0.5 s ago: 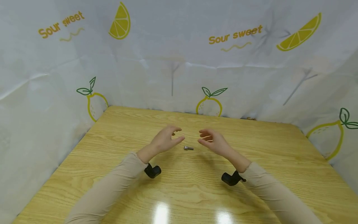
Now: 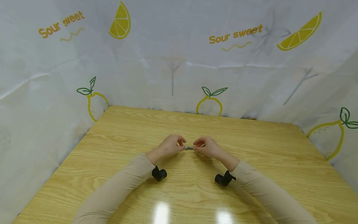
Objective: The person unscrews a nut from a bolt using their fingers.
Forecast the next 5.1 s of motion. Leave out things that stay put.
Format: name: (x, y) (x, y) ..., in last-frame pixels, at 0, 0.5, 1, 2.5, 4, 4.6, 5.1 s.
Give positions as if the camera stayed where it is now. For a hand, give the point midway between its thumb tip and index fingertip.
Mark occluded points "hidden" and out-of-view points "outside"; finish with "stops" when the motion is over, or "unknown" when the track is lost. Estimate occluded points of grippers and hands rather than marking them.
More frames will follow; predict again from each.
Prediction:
silver metal bolt: (189, 148) (189, 148) (189, 149) (189, 137) stops
small silver nut: (187, 148) (187, 148) (186, 148) (187, 137) stops
left hand: (190, 146) (190, 147) (189, 150) (190, 138) stops
right hand: (198, 147) (197, 150) (197, 151) (197, 139) (193, 139) stops

